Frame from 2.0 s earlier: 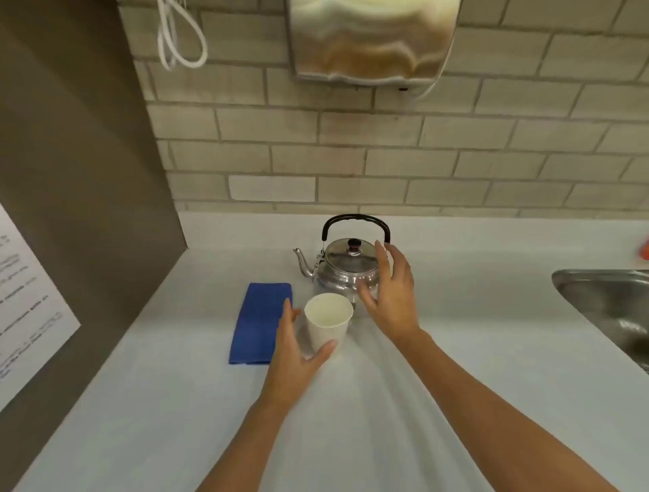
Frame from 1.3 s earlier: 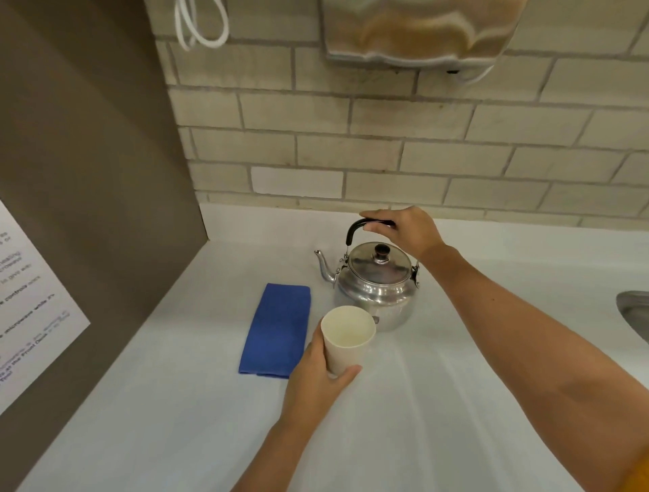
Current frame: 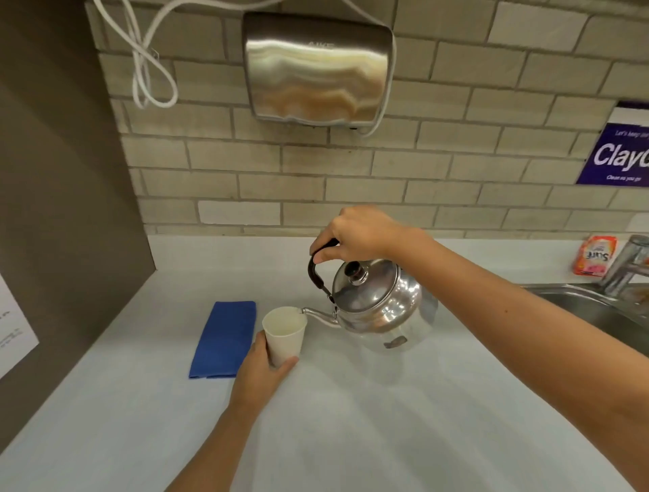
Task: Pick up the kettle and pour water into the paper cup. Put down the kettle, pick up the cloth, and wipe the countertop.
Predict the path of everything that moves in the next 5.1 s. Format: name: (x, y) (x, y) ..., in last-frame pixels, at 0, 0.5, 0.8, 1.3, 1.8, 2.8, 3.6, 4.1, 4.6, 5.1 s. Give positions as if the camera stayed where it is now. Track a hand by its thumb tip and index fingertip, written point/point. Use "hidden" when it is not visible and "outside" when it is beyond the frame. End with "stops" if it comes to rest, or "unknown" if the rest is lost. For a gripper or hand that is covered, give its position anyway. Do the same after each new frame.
silver kettle with black handle: (380, 298) (376, 293) (376, 292) (374, 296) (377, 296) (375, 292) (372, 293) (372, 292) (375, 288) (320, 283)
right hand: (313, 255)/(309, 252) (301, 253)/(298, 248) (299, 252)/(296, 246) (299, 256)/(296, 250) (300, 256)/(298, 249) (294, 255)/(292, 247) (290, 255)/(288, 246) (289, 255)/(288, 247) (330, 228)/(326, 224) (301, 230)/(300, 228)

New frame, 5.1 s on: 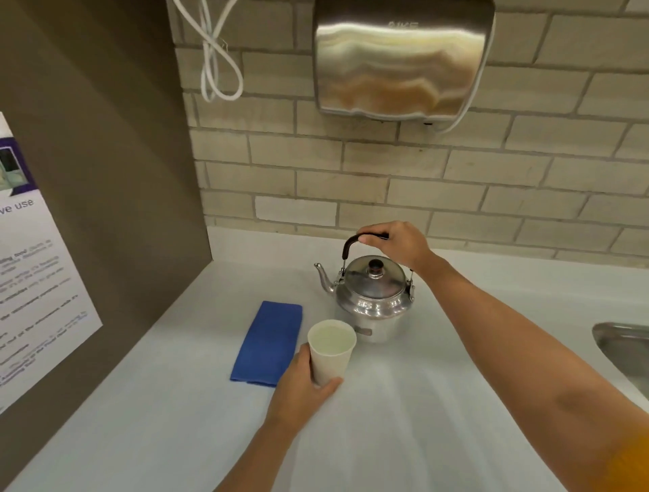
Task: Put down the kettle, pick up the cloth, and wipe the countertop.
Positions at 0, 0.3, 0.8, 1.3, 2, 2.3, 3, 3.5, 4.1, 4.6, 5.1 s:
silver kettle with black handle: (373, 297) (357, 297) stops
folded blue cloth: (268, 343) (268, 343) (268, 343) (272, 343) (260, 426) (181, 435) (332, 482) (448, 405) (454, 427) (402, 472) (204, 406)
left hand: (343, 376)/(318, 336) (342, 375)/(316, 336) (343, 376)/(318, 336) (292, 325)/(289, 304) (282, 414)/(279, 375) (200, 418)/(188, 384) (357, 461)/(336, 418) (472, 395)/(461, 363) (483, 413)/(469, 379) (430, 449)/(414, 406) (226, 389)/(213, 363)
right hand: (358, 237)/(357, 233) (341, 240)/(341, 239) (367, 244)/(370, 225) (399, 394)/(401, 368) (401, 388)/(402, 366) (405, 393)/(402, 374) (484, 405)/(468, 383) (527, 387)/(518, 365) (526, 386)/(522, 360) (441, 398)/(431, 370) (390, 376)/(385, 354)

